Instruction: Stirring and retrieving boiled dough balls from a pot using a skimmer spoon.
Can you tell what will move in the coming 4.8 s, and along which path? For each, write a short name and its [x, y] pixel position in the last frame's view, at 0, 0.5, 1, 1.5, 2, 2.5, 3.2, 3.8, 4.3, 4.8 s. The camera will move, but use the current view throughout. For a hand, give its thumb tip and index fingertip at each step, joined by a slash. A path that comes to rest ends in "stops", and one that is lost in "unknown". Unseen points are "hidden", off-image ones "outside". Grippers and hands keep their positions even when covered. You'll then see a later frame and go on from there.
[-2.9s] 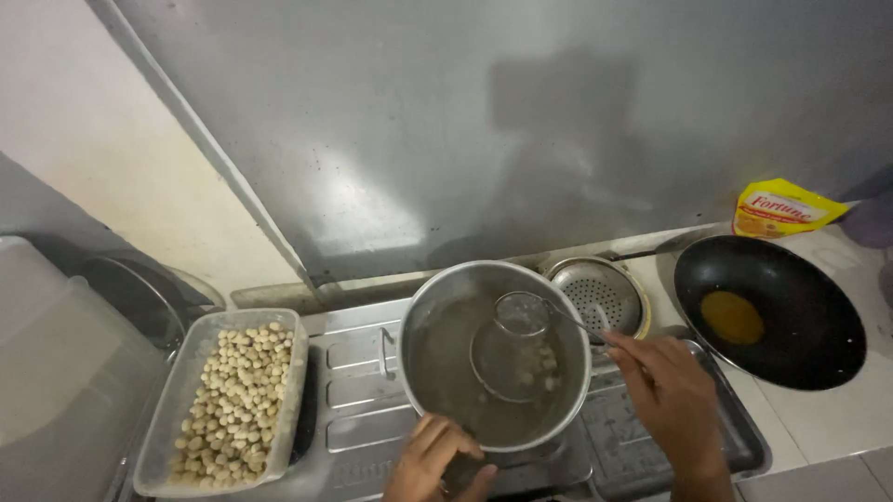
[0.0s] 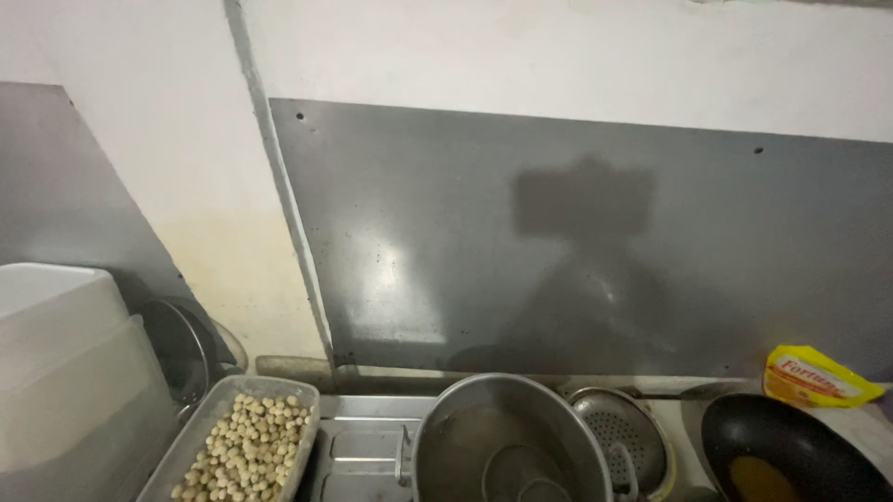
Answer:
large wire mesh skimmer: hidden [519, 480] [521, 475] [512, 479] [501, 467] [484, 450] [474, 428] [477, 416] stops
small round fine-mesh skimmer: hidden outside outside [577, 470] [573, 473] [569, 483] [569, 490] outside outside outside

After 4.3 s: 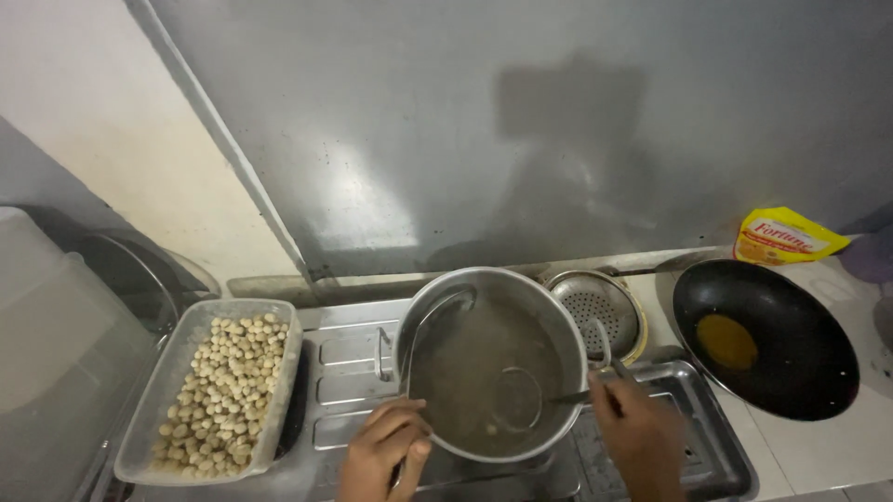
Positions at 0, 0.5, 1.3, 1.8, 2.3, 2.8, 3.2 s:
large wire mesh skimmer: [438, 318] [440, 317] [447, 328] [448, 329] [451, 331] [444, 333] [461, 341]
small round fine-mesh skimmer: [515, 399] [496, 418] [472, 400] [449, 420] [461, 416] [478, 322] [516, 340]
left hand: [431, 435]/[423, 440] [420, 423]/[415, 437] [411, 420]/[413, 437] [414, 423]/[414, 433] [425, 426]/[417, 430] [433, 430]/[421, 441] [417, 429]/[408, 425]
right hand: [592, 385]/[604, 398] [559, 396]/[585, 418] [527, 400]/[550, 419] [502, 414]/[531, 427] [535, 399]/[549, 417] [570, 351]/[580, 372] [581, 353]/[588, 368]

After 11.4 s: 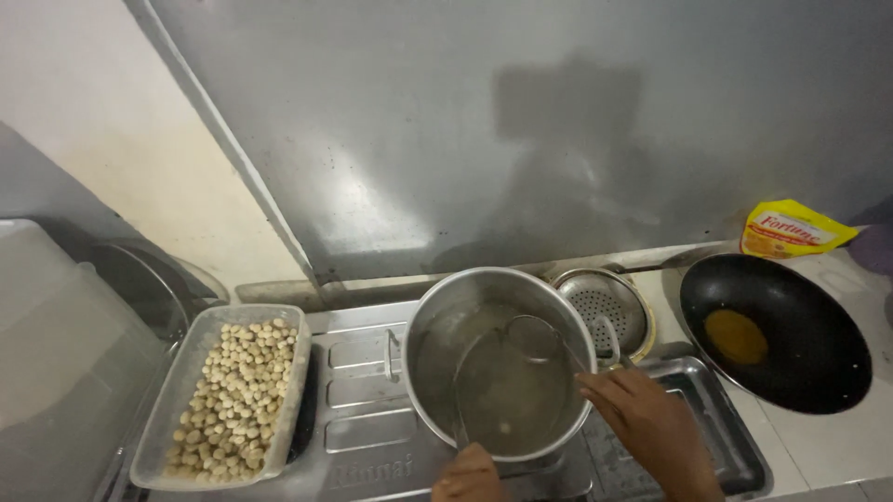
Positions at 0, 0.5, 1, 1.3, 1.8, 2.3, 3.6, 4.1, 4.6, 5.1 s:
large wire mesh skimmer: hidden hidden [436, 339] [444, 363] [440, 350] [435, 337] [427, 337] [439, 333] [453, 347] [479, 363]

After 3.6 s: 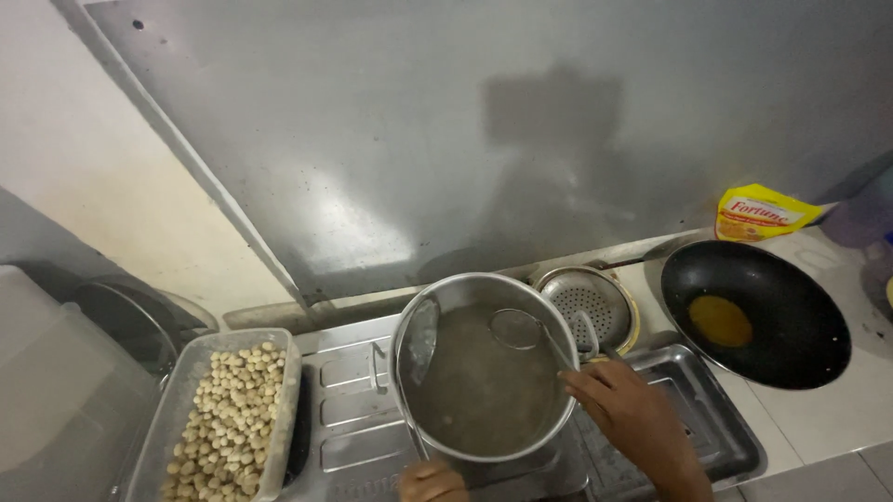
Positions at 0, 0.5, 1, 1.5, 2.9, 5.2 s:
large wire mesh skimmer: [417, 346] [425, 341] [440, 354] [466, 368] [428, 322] [434, 362]
small round fine-mesh skimmer: [515, 329] [516, 337] [514, 336] [513, 337] [523, 324] [479, 313]
left hand: [466, 492]/[461, 496] [516, 499]/[498, 498] [514, 499]/[489, 493] [499, 492]/outside outside outside
right hand: [573, 395]/[567, 376] [574, 396]/[566, 375] [574, 395]/[567, 375] [574, 396]/[566, 373] [588, 387]/[582, 368] [543, 378]/[532, 353]

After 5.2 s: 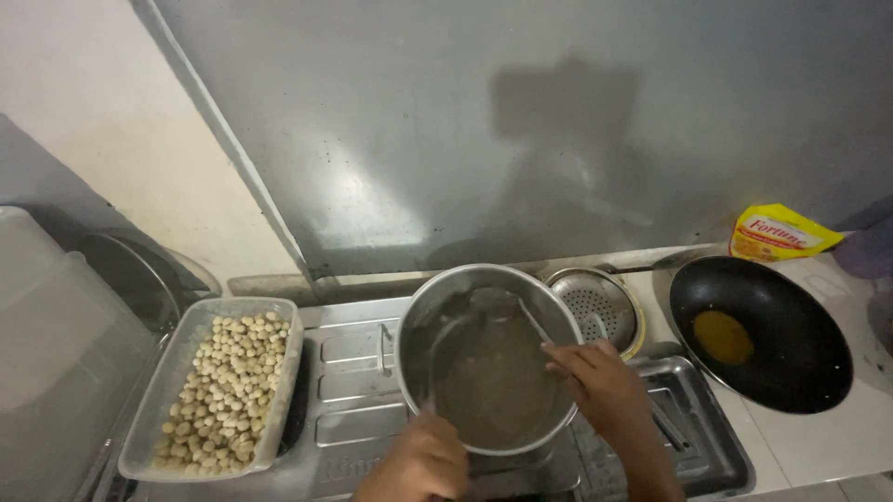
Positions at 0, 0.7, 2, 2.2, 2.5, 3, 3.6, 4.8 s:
large wire mesh skimmer: [451, 349] [429, 319] [438, 332] [442, 331] [453, 346] [494, 369] [479, 362] [448, 324]
small round fine-mesh skimmer: [494, 304] [500, 299] [522, 307] [520, 314] [522, 314] [523, 316] [525, 317] [532, 325]
left hand: outside/[441, 495] outside/[434, 499] [473, 459]/[447, 478] [479, 458]/[448, 477] [471, 452]/[440, 478] [446, 438]/[436, 457] [425, 493]/[420, 490] [491, 466]/[470, 470]
right hand: [554, 374]/[545, 349] [562, 370]/[559, 347] [591, 368]/[592, 352] [587, 370]/[589, 354] [585, 370]/[587, 354] [586, 373]/[588, 355] [589, 376]/[591, 360] [594, 379]/[595, 361]

